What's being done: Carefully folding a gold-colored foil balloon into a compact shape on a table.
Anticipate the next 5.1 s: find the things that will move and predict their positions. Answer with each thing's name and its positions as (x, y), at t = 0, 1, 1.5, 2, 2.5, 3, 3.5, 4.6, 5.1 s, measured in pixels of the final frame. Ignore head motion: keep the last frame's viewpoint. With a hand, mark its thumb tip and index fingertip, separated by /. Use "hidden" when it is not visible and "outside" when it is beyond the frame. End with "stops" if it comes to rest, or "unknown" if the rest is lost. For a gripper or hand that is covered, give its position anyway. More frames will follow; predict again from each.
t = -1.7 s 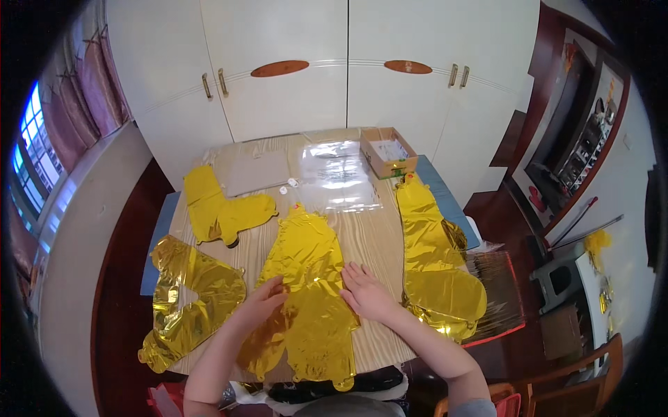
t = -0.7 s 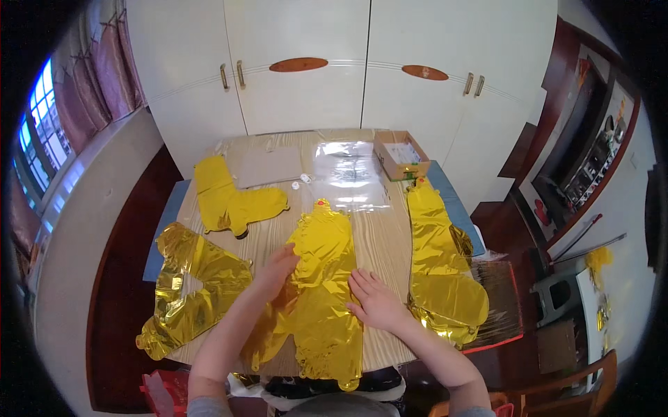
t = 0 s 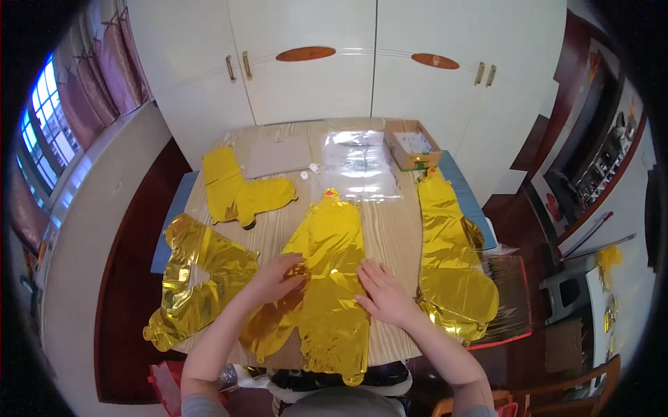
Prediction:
left hand: (300, 278)/(303, 259) (312, 274)/(308, 248) (318, 229)/(304, 224) (319, 219)/(309, 221) (318, 217)/(311, 219) (318, 221)/(312, 220) (319, 215)/(312, 218) (315, 218)/(307, 210) (254, 350)/(232, 338)
right hand: (358, 299)/(362, 269) (372, 375)/(362, 371) (371, 374)/(361, 370) (372, 373)/(360, 369) (373, 376)/(362, 372) (370, 378)/(365, 373) (366, 288)/(372, 261) (354, 274)/(367, 245) (356, 285)/(368, 254)

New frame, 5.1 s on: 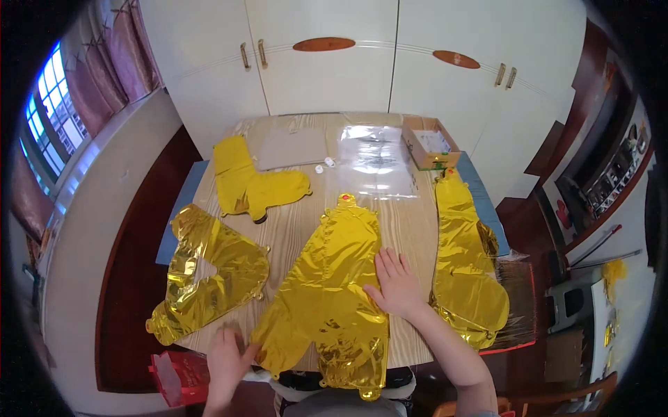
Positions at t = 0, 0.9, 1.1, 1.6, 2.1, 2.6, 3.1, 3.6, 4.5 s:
gold foil letter balloon: (336, 290) (334, 295) (334, 295) (346, 294) (348, 292) (350, 293) stops
left hand: (259, 348)/(237, 335) (269, 352)/(258, 350) (264, 354)/(255, 346) (363, 357)/(358, 348) (369, 329)/(361, 316) (327, 294)/(312, 259) (336, 300)/(324, 261) (326, 294)/(323, 254) (325, 299)/(328, 242)
right hand: (366, 286)/(381, 255) (366, 296)/(368, 265) (367, 296)/(368, 267) (369, 295)/(367, 272) (364, 315)/(357, 306) (370, 319)/(361, 313) (361, 315)/(347, 306) (361, 315)/(351, 310) (347, 319)/(335, 307)

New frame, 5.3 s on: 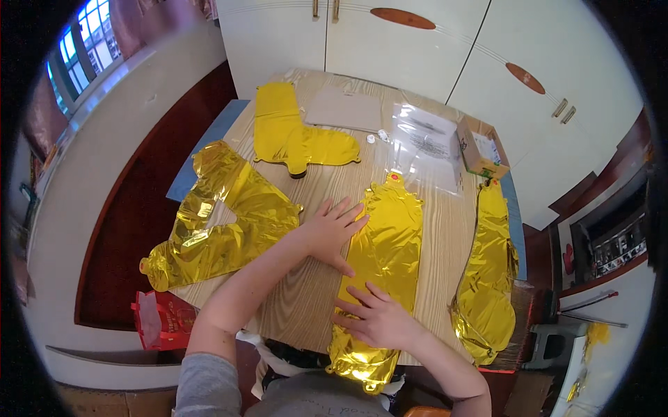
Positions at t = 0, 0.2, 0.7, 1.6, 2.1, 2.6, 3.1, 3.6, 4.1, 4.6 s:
left hand: (348, 276)/(364, 216) (348, 274)/(363, 214) (356, 232)/(353, 193) (349, 268)/(362, 227) (340, 301)/(359, 238) (334, 326)/(356, 259) (348, 286)/(359, 222) (350, 268)/(356, 206) (357, 257)/(354, 204) (359, 254)/(355, 204)
right hand: (351, 332)/(335, 318) (351, 337)/(333, 323) (350, 339)/(330, 326) (372, 312)/(357, 301) unknown

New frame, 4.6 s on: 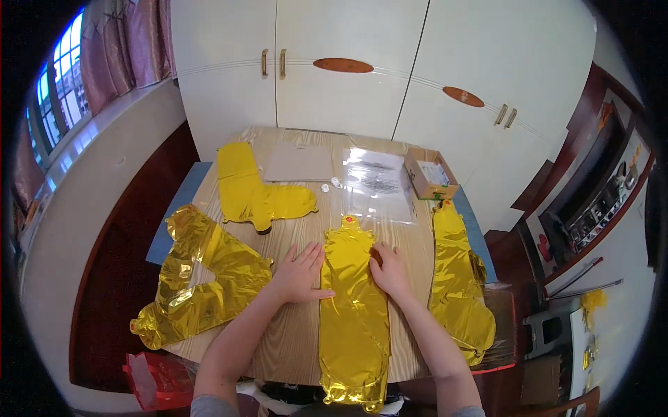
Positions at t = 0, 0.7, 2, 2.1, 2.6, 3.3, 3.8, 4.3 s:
right hand: (374, 259)/(375, 245) (368, 237)/(372, 230) (360, 228)/(364, 228) (359, 227)/(363, 230) (360, 229)/(361, 228) (355, 358)/(348, 345) (369, 402)/(361, 393) (370, 402)/(363, 396)

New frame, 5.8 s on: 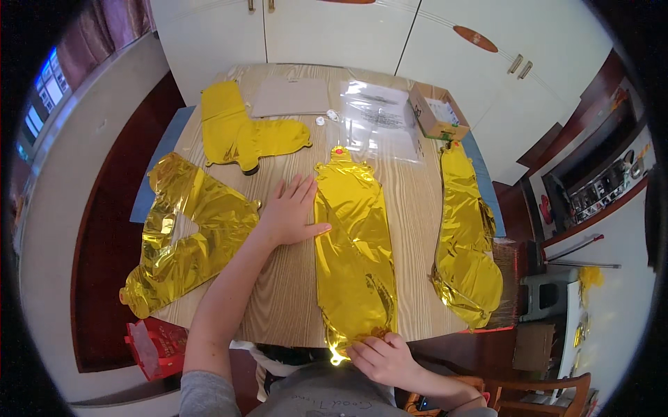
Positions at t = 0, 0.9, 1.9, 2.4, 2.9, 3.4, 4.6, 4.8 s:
right hand: (362, 359)/(353, 350) (359, 287)/(366, 247) unknown

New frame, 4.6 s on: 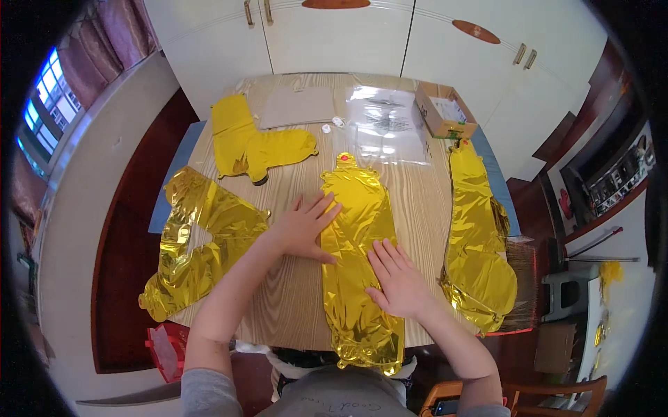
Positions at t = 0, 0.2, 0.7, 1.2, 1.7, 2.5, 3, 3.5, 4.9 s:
left hand: (331, 263)/(336, 204) (331, 240)/(324, 187) (329, 297)/(327, 237) (329, 303)/(326, 237) (334, 251)/(320, 195) (365, 253)/(373, 218) (365, 256)/(372, 226) stops

